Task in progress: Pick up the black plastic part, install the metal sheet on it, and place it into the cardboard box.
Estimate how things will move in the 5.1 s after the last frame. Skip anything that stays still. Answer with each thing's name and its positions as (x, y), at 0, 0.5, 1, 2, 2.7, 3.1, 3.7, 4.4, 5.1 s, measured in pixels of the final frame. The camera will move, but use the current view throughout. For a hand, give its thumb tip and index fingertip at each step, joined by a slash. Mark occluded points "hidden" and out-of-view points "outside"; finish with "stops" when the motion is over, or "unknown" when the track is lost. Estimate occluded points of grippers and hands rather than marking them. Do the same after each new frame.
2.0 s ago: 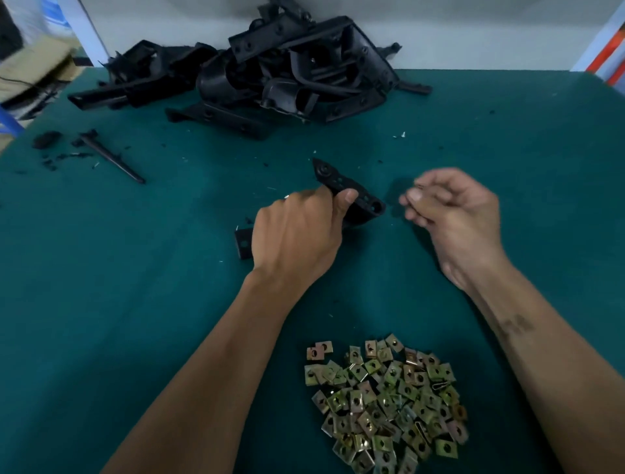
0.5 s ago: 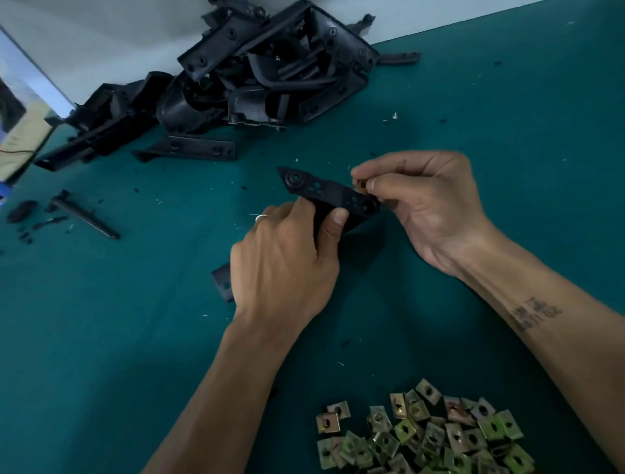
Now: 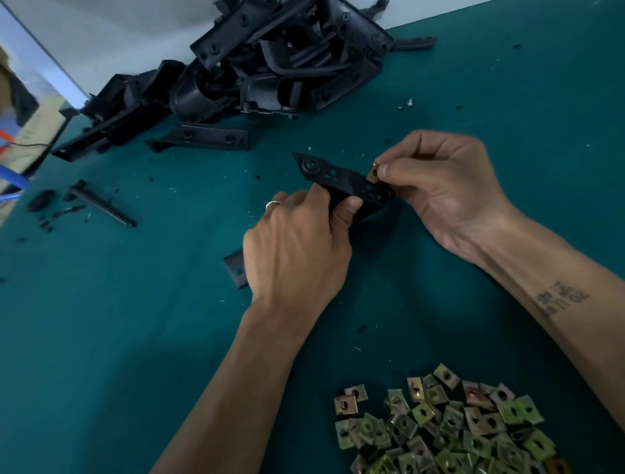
black plastic bracket: (342, 191) (341, 191) (341, 191) (337, 196) (347, 201) (355, 211) (364, 213) (375, 216) (383, 226)
small metal clip: (373, 173) (376, 173) (376, 175) (367, 193) (366, 182) (380, 199) (390, 205) (398, 211) (407, 225)
small metal clip: (446, 375) (446, 375) (446, 375) (446, 375) (446, 375) (442, 377) (418, 154) (386, 165) (386, 189)
left hand: (354, 191)/(327, 219) (354, 192)/(328, 221) (350, 188)/(324, 224) (342, 196)/(322, 227) (335, 185)/(312, 233) (338, 189)/(316, 240) (351, 195)/(327, 241) (362, 200)/(334, 239) (373, 204)/(338, 246)
right hand: (376, 175)/(378, 168) (376, 182)/(391, 174) (378, 182)/(404, 180) (363, 171)/(384, 199) (438, 283)/(418, 265) (445, 392)/(436, 383) (413, 168)/(423, 154) (385, 169)/(389, 161) (382, 187)/(377, 182)

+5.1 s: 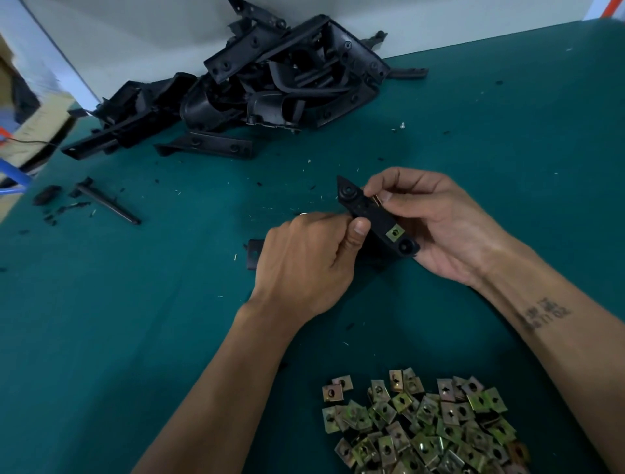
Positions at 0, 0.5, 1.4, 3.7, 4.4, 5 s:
black plastic bracket: (373, 233) (374, 229) (375, 231) outside hidden hidden
left hand: (365, 213)/(332, 249) (366, 213)/(329, 249) (365, 211)/(330, 247) outside outside (330, 201)/(355, 203)
right hand: (374, 199)/(370, 194) (375, 194)/(372, 193) (367, 190)/(382, 192) outside outside (493, 232)/(478, 235)

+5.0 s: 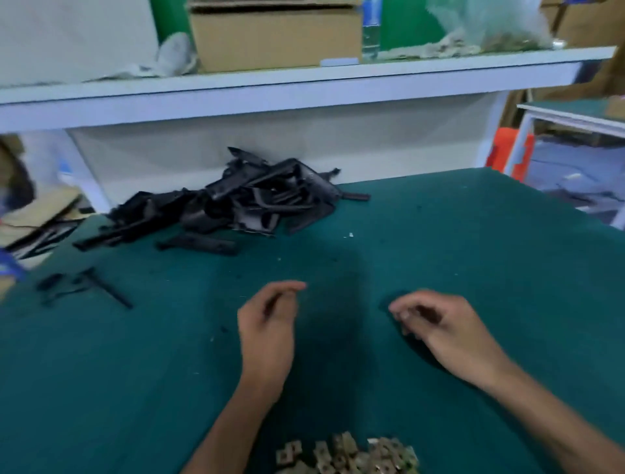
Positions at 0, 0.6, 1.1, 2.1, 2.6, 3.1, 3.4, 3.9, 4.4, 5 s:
black plastic bracket: (311, 217) (298, 219) (304, 242) (282, 312) (288, 316) stops
small metal clip: (331, 436) (331, 436) (331, 436) (331, 436) (326, 443) (361, 292) (349, 288) (331, 283) stops
left hand: (288, 291)/(304, 294) (274, 282)/(279, 297) (252, 280)/(266, 285) (293, 282)/(291, 282) (300, 287)/(301, 287) (314, 298)/(301, 295) (308, 283)/(297, 289) (311, 290)/(303, 292) (314, 291)/(308, 292) (313, 289)/(304, 287)
right hand: (404, 315)/(392, 318) (306, 224)/(297, 202) (298, 231)/(304, 234) (332, 436)/(321, 417) (320, 444)/(320, 434) (358, 298)/(365, 289) (332, 297)/(333, 284) (334, 286)/(331, 272) (333, 285)/(337, 285) (333, 276)/(337, 286)

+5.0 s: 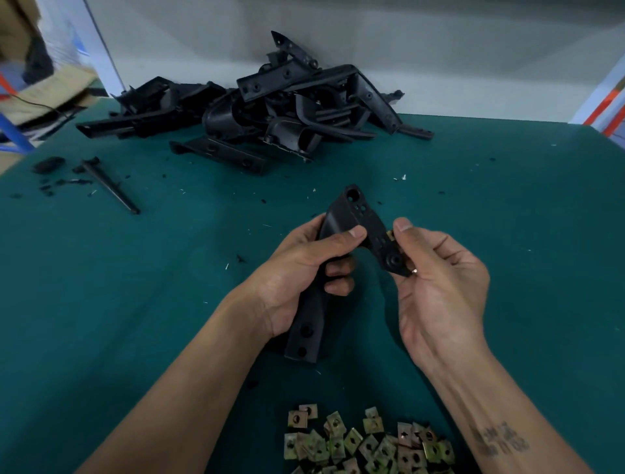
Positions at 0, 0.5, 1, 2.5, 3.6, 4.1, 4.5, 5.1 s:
small metal clip: (391, 235) (388, 235) (385, 236) (385, 247) (382, 236) (380, 237) (383, 239) (390, 250)
small metal clip: (373, 424) (373, 424) (373, 424) (373, 424) (373, 424) (389, 405) (409, 393) (437, 244)
small metal clip: (371, 412) (371, 412) (371, 412) (371, 412) (371, 412) (386, 405) (398, 399) (398, 411)
left hand: (366, 237)/(354, 232) (366, 236)/(355, 233) (364, 238)/(357, 231) (367, 247)/(357, 238) (348, 218)/(351, 225) (348, 219)/(351, 231) (351, 219)/(355, 234) (359, 226)/(372, 248)
right hand: (394, 225)/(399, 240) (393, 226)/(397, 237) (391, 231)/(401, 251) (387, 243)/(399, 246) (371, 420)/(371, 406) (391, 425)/(389, 406) (410, 422)/(394, 381) (439, 255)/(444, 242)

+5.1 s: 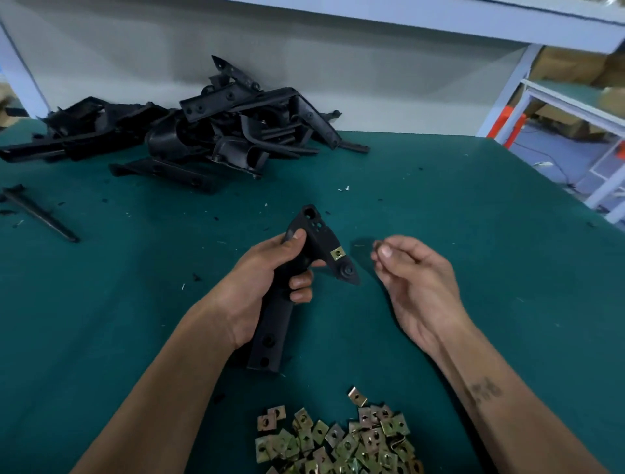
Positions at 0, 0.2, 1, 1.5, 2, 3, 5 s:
small metal clip: (378, 245) (357, 219) (335, 228) (335, 227) (335, 229) (320, 232) hidden
left hand: (309, 235)/(323, 253) (311, 235)/(320, 249) (314, 240)/(322, 262) (318, 245)/(324, 255) (319, 247)/(325, 259) (313, 241)/(327, 254) unknown
right hand: (380, 254)/(383, 242) (356, 223)/(359, 217) (339, 234)/(335, 223) (340, 229)/(342, 228) (345, 214)/(342, 233) (366, 202)/(325, 225) unknown

